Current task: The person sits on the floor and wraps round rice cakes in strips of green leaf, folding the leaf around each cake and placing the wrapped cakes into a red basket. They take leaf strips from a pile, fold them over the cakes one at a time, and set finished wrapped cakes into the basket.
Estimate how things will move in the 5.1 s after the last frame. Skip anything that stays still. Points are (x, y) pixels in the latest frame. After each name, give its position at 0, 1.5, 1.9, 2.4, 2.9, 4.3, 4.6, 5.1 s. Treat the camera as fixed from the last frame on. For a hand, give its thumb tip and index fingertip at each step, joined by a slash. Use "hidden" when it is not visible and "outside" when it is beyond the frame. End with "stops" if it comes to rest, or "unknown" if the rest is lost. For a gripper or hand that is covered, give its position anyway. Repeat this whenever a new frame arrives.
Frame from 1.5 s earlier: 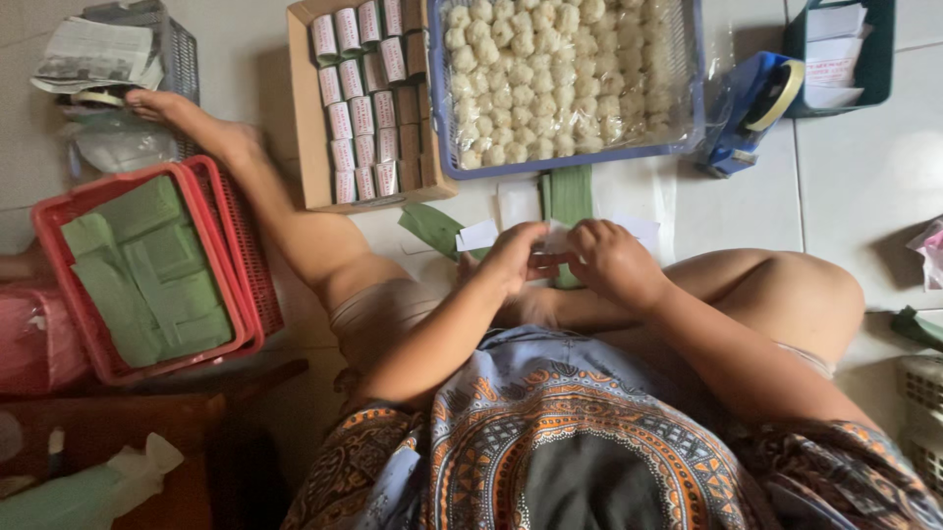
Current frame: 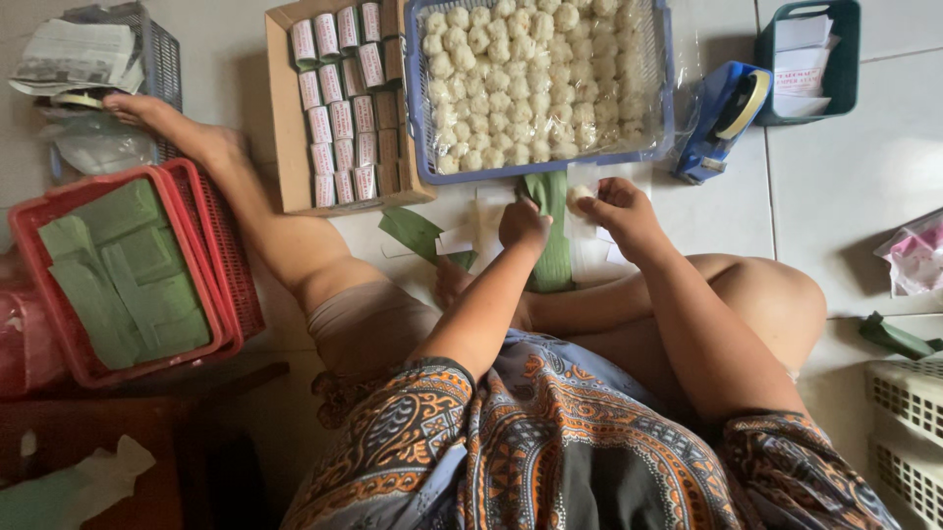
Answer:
round white rice cake: (579, 197) (533, 220) (526, 227) (525, 239) (523, 238) hidden hidden hidden
green leaf wrapper: (548, 221) (532, 233) (525, 242) (525, 253) (524, 253) (547, 235) (545, 238) (542, 243)
left hand: (555, 216)/(539, 210) (535, 227)/(539, 216) (517, 223)/(523, 214) (520, 226)/(531, 219) (521, 226)/(532, 220) (544, 251)/(554, 233) (542, 255)/(546, 238) (542, 251)/(542, 233)
right hand: (586, 198)/(589, 188) (546, 227)/(547, 210) (565, 228)/(562, 191) (558, 266)/(547, 241) (554, 270)/(542, 245) (562, 246)/(570, 235) (561, 256)/(563, 237) (548, 258)/(552, 216)

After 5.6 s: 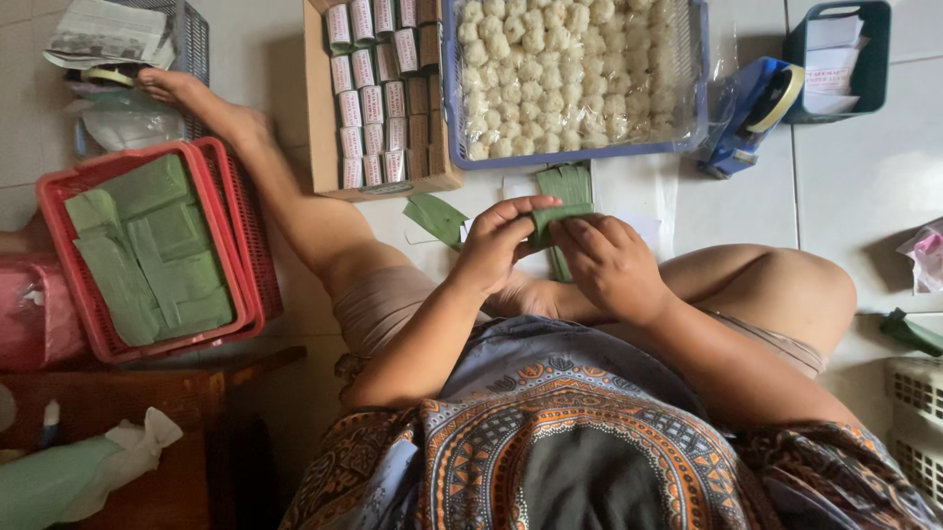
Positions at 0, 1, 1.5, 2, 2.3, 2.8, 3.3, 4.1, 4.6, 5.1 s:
green leaf wrapper: (557, 222) (595, 218) (574, 226) (569, 210) (567, 208) (565, 214) (531, 213) (535, 214) (549, 214) (556, 218)
clear plastic strip: (517, 187) (518, 205) (519, 208) (575, 199) (573, 191) (566, 191) (562, 194) (562, 192) (573, 191) (577, 198)
white label with red print: hidden hidden hidden hidden hidden hidden (643, 245) (582, 225) (574, 207) (564, 217)
left hand: (531, 221)/(547, 203) (528, 215)/(502, 209) (525, 205)/(517, 195) (564, 228)/(545, 213) (561, 226)/(553, 207) (563, 232)/(560, 212) (527, 219)/(505, 188) (534, 221)/(508, 184) (545, 222)/(521, 181) (552, 226)/(526, 178)
right hand: (572, 258)/(554, 224) (600, 216)/(596, 211) (582, 221)/(575, 220) (581, 220)/(570, 215) (579, 223)/(569, 212) (579, 223)/(565, 219) (644, 227)/(649, 217) (596, 226)/(595, 227) (584, 209)/(586, 212) (582, 216)/(582, 210)

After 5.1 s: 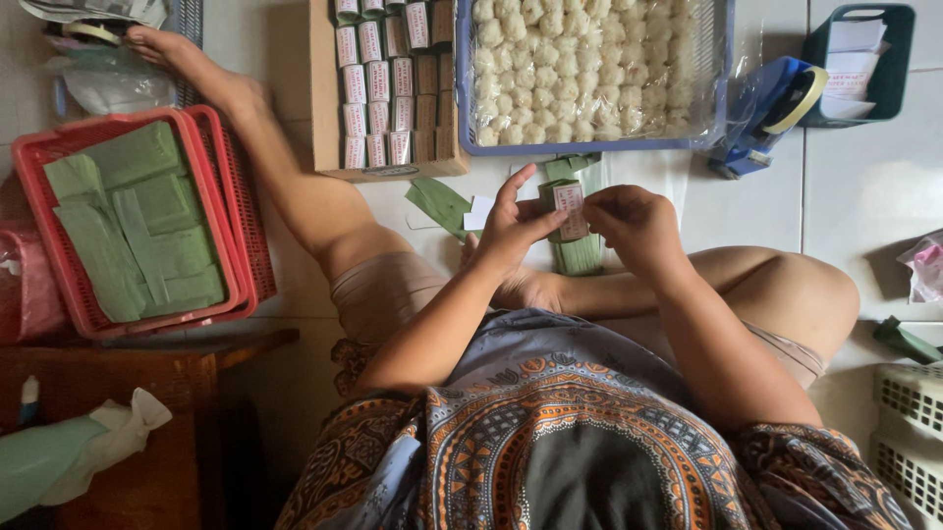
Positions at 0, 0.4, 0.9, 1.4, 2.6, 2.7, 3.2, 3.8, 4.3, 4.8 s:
green leaf wrapper: (561, 211) (564, 215) (565, 213) (574, 226) (560, 233) (559, 233) (574, 231) (562, 233) (557, 216) (569, 214)
white label with red print: (570, 211) (568, 215) (566, 214) (578, 232) hidden hidden hidden hidden hidden hidden
left hand: (557, 218)/(532, 168) (558, 221)/(539, 170) (561, 218)/(540, 167) (572, 228)/(568, 207) (564, 219)/(564, 213) (566, 221)/(568, 216) (572, 248)/(570, 216) (552, 237)/(548, 214) (550, 223)/(543, 204) (561, 216)/(554, 196)
right hand: (589, 210)/(589, 204) (589, 215)/(588, 210) (593, 213)/(594, 199) (633, 200)/(632, 162) (585, 258)/(569, 233) (585, 251)/(572, 228) (587, 248)/(589, 218) (740, 143)/(750, 145) (740, 157)/(742, 157) (644, 176)/(644, 170)

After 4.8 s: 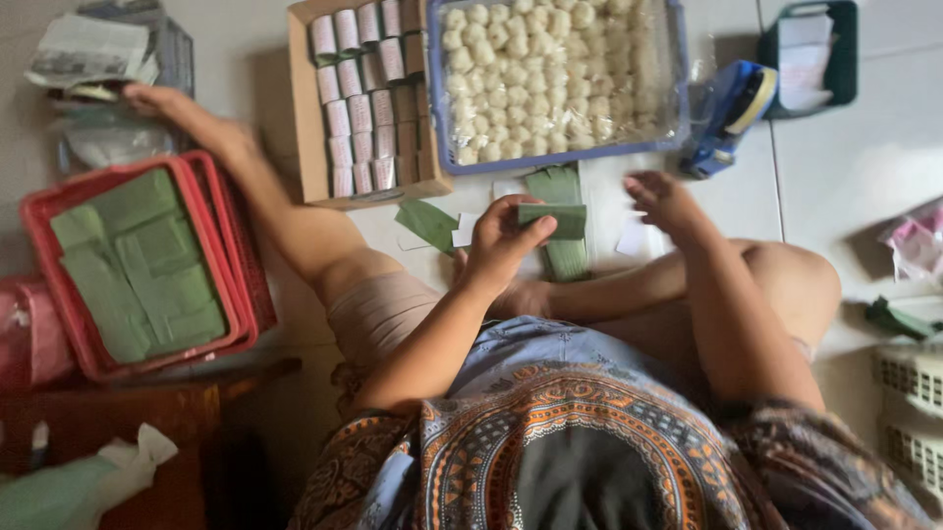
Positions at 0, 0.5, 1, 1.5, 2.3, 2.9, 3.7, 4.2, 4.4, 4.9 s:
green leaf wrapper: (551, 221) (560, 224) (561, 212) (554, 232) (561, 236) (377, 83) (393, 59) stops
white label with red print: hidden hidden hidden hidden (561, 231) (375, 81) (393, 58) stops
translucent plastic sheet: hidden hidden hidden hidden hidden (620, 196) (620, 196) (618, 200) (615, 188) (578, 180)
left hand: (545, 224)/(536, 206) (562, 228)/(551, 207) (560, 234)/(553, 218) (557, 247)/(550, 222) (562, 262)/(554, 211) (400, 83)/(358, 79) (416, 114)/(397, 100) (477, 207)/(466, 193) (529, 226)/(520, 210) (573, 198)/(555, 196)
right hand: (624, 180)/(625, 174) (590, 217)/(604, 172) (587, 227)/(607, 170) (566, 242)/(580, 197) (576, 261)/(570, 215) (576, 245)/(577, 198) (625, 208)/(665, 205) (638, 183)/(645, 179) (627, 187)/(627, 191) (618, 173)/(604, 170)

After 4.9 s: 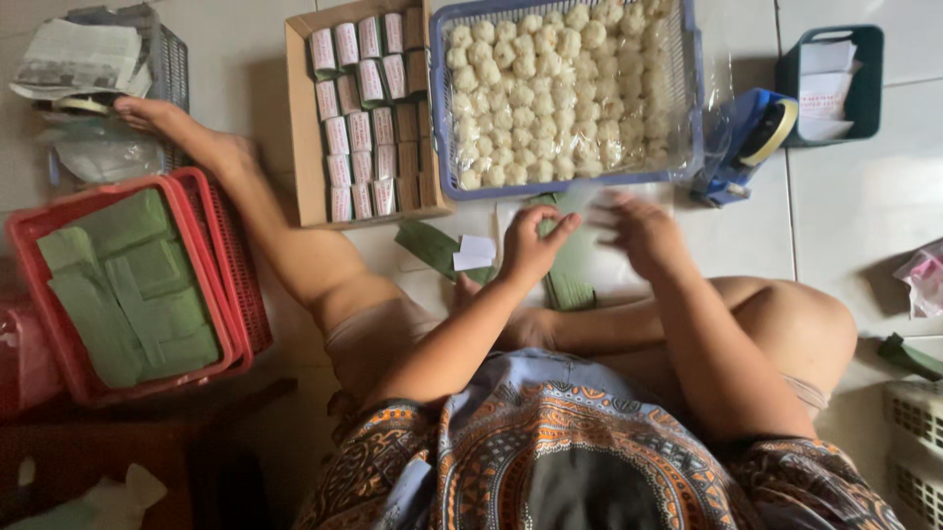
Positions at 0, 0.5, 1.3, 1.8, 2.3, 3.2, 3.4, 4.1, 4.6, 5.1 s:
translucent plastic sheet: (586, 213) outside outside (668, 58) (617, 111) (596, 111) (554, 186) (534, 230) (547, 234) (540, 240)
round white rice cake: hidden hidden hidden (658, 54) (609, 126) (603, 132) (569, 176) (552, 227) (557, 226) (546, 214)
left hand: (579, 220)/(560, 215) (562, 262)/(550, 199) (559, 264)/(556, 208) (560, 261)/(555, 197) (549, 242)/(536, 205) (529, 241)/(514, 205) (520, 199)/(536, 188) (513, 212)/(538, 183) (528, 214)/(554, 199) (530, 219)/(540, 186)
right hand: (626, 195)/(611, 191) (646, 24)/outside (674, 27)/(679, 33) (654, 62)/(650, 57) (611, 151)/(613, 128) (594, 143)/(597, 123) (589, 188)/(564, 161) (558, 246)/(580, 209) (562, 254)/(563, 215) (591, 303)/(577, 295)

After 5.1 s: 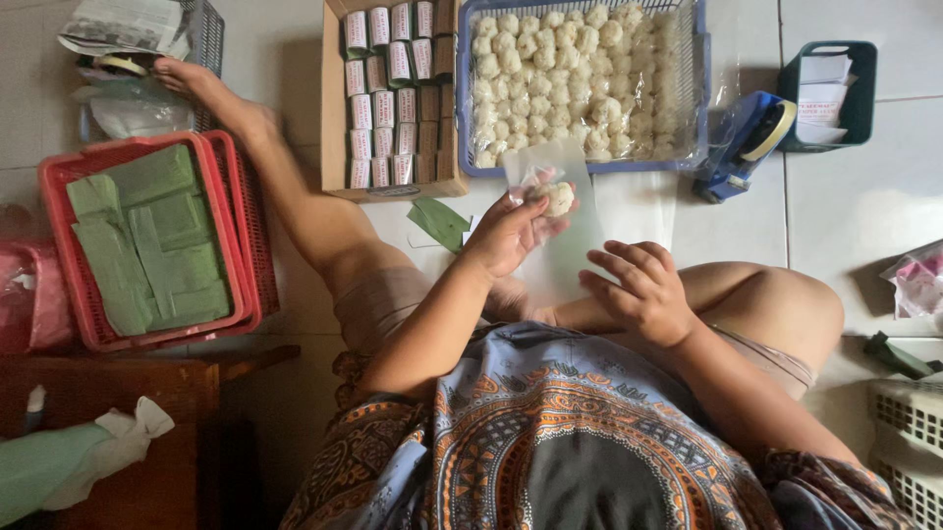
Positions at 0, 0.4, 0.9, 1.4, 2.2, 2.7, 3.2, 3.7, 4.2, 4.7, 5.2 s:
translucent plastic sheet: (553, 203) (584, 226) (579, 218) (577, 223) (550, 232) (553, 236) (624, 193) (605, 207) (578, 218) (571, 221) (567, 227)
round white rice cake: (554, 199) (581, 239) (586, 233) (579, 240) (553, 236) (553, 239) (625, 201) (605, 212) (579, 223) (572, 225) (567, 236)
green leaf wrapper: (571, 242) (571, 242) (571, 242) (571, 242) (571, 242) (571, 242) (571, 242) (571, 232) (581, 224) (578, 228) (574, 234)
left hand: (540, 202)/(551, 173) (553, 236)/(582, 208) (539, 199)/(578, 202) (574, 242)/(573, 216) (558, 227)/(564, 209) (549, 229)/(561, 213) (570, 236)/(531, 223) (552, 218)/(540, 222) (552, 211)/(569, 206) (579, 228)/(579, 211) (565, 229)/(573, 208)
right hand: (593, 282)/(581, 270) (606, 207)/(609, 199) (610, 199)/(614, 198) (610, 196)/(630, 160) (585, 235)/(573, 222) (583, 257)/(573, 238) (635, 204)/(628, 198) (612, 212)/(606, 206) (589, 229)/(583, 218) (585, 236)/(586, 225) (617, 236)/(609, 216)

